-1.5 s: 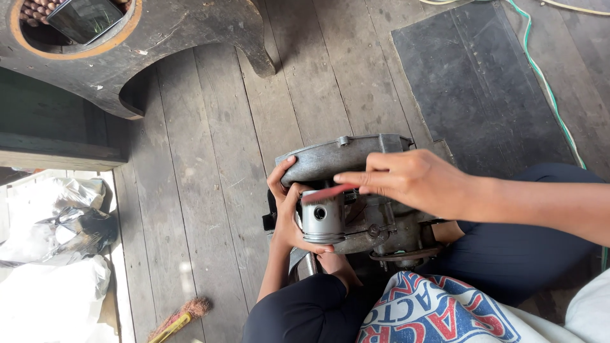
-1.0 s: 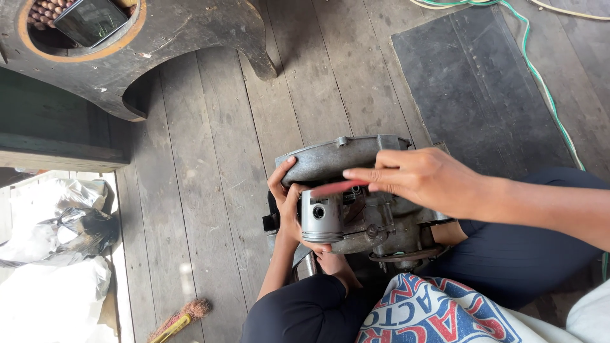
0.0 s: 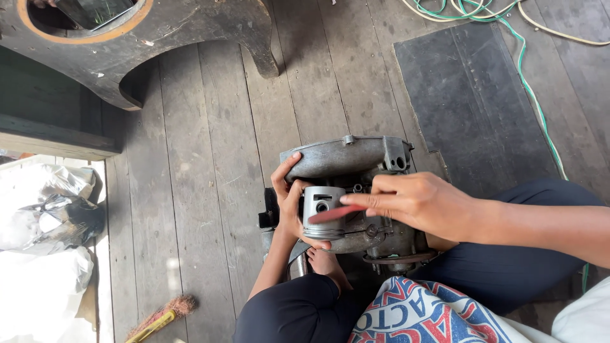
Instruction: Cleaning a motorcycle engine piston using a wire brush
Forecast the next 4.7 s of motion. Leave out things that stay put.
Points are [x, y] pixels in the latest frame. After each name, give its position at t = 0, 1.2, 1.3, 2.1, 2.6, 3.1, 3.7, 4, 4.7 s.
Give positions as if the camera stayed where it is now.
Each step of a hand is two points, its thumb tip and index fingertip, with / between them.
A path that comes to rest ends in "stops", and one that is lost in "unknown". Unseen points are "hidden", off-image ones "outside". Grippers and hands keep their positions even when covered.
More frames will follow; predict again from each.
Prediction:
red wire brush: [352, 209] [349, 213] [350, 192] [352, 191] [350, 182] [351, 192] [349, 209] [350, 197] [358, 180]
left hand: [337, 230]/[314, 194] [337, 247]/[314, 193] [338, 247]/[314, 193] [336, 249]/[315, 193] [338, 246]/[315, 190] [338, 250]/[316, 192] [337, 252]/[316, 193] [338, 246]/[316, 188] [336, 244]/[316, 190]
right hand: [370, 206]/[347, 190] [368, 206]/[342, 194] [368, 197]/[342, 184] [371, 196]/[343, 184] [369, 193]/[341, 180] [369, 196]/[345, 181] [370, 206]/[343, 192] [379, 204]/[343, 191] [379, 184]/[353, 172]

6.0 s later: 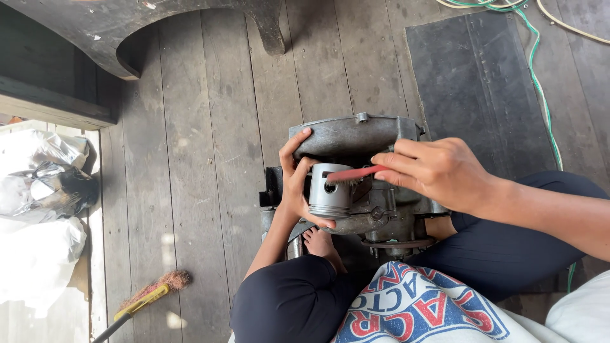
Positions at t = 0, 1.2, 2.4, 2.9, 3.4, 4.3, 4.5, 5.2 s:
red wire brush: [370, 171] [368, 165] [370, 170] [370, 168] [368, 175] [367, 178] [363, 202] [368, 169]
right hand: [381, 177]/[372, 165] [376, 175]/[365, 162] [380, 175]/[369, 161] [376, 179]/[368, 165] [374, 184]/[365, 169] [373, 187]/[364, 172] [370, 201]/[362, 187] [372, 178]/[366, 166]

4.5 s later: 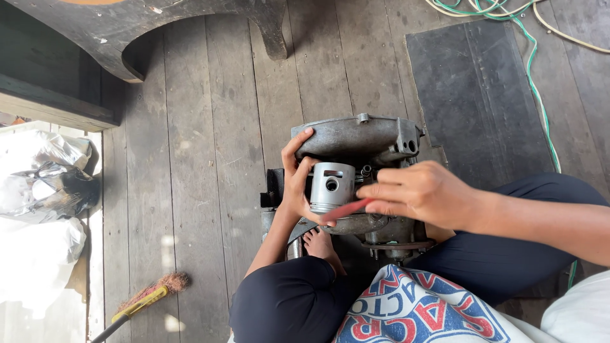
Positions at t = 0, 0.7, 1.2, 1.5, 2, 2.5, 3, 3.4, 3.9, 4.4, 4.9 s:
red wire brush: [363, 203] [368, 170] [370, 185] [370, 184] [374, 191] [391, 163] [389, 166] [376, 172] [377, 164] stops
right hand: [371, 202]/[362, 188] [373, 178]/[366, 167] [373, 186]/[371, 172] [378, 192]/[370, 181] [382, 175]/[374, 166] [390, 156]/[372, 139] [388, 153]/[366, 132] [380, 156]/[362, 133] [385, 148]/[364, 122] [374, 145]/[360, 121] [380, 138]/[358, 118]

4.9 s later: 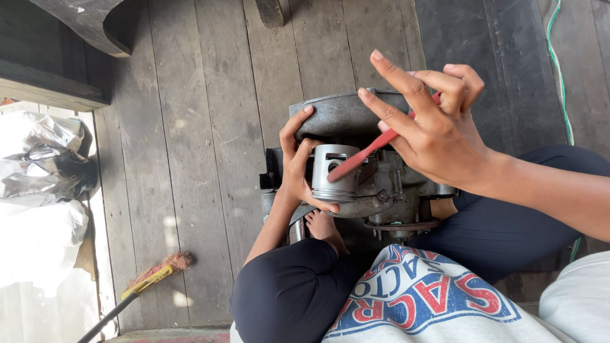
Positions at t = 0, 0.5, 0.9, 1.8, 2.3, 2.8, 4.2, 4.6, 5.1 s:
red wire brush: [380, 141] [380, 133] [387, 146] [378, 136] [376, 126] [374, 128] [378, 179] [375, 182] [364, 202]
left hand: [344, 211]/[325, 150] [344, 214]/[325, 150] [345, 213]/[325, 150] [344, 213]/[324, 151] [345, 213]/[322, 152] [342, 212]/[324, 151] [338, 186]/[321, 150] [336, 206]/[318, 151] [335, 197]/[318, 152]
right hand: [386, 113]/[363, 91] [378, 113]/[360, 87] [379, 115]/[355, 91] [373, 108]/[357, 85] [362, 106]/[350, 83] [370, 97]/[352, 74] [402, 187]/[387, 176] [393, 191]/[382, 178] [395, 197]/[382, 187]

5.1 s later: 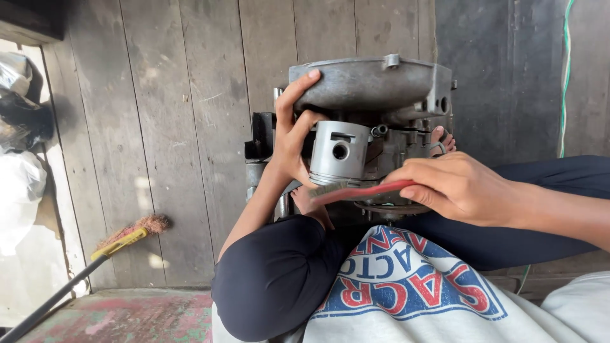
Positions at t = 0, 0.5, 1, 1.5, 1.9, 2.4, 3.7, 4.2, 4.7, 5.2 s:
red wire brush: [377, 190] [406, 177] [384, 181] [386, 155] [381, 142] [385, 154] [395, 137] [375, 135] [364, 133] [371, 136]
left hand: [344, 182]/[326, 125] [343, 198]/[325, 126] [344, 197]/[326, 127] [342, 196]/[325, 125] [341, 193]/[324, 123] [342, 195]/[325, 123] [346, 194]/[325, 122] [346, 196]/[323, 127] [351, 191]/[324, 129] [348, 198]/[329, 128]
right hand: [415, 187]/[402, 175] [436, 176]/[435, 198] [414, 185]/[426, 207] [436, 176]/[442, 192] [428, 160]/[430, 180] [443, 163]/[447, 177] [445, 151]/[417, 131] [423, 149]/[394, 128] [417, 145]/[387, 126] [425, 143]/[396, 129]

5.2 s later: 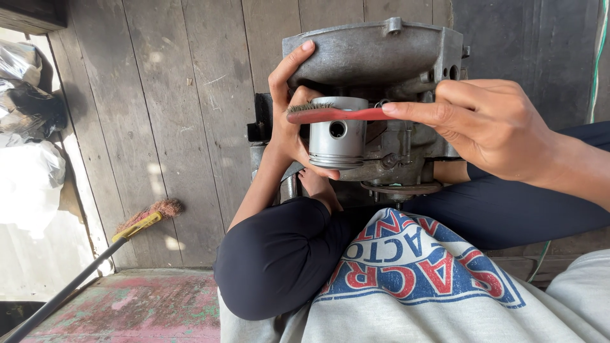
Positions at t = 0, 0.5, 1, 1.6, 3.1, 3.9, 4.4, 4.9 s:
red wire brush: [367, 114] [382, 123] [384, 135] [394, 116] [377, 121] [375, 130] [385, 112] [385, 105]
right hand: [426, 119]/[393, 105] [429, 137]/[405, 119] [426, 155]/[406, 133] [436, 133]/[412, 110] [412, 139]/[395, 116] [409, 149]/[393, 123] [427, 131]/[402, 107] [426, 121]/[400, 99]

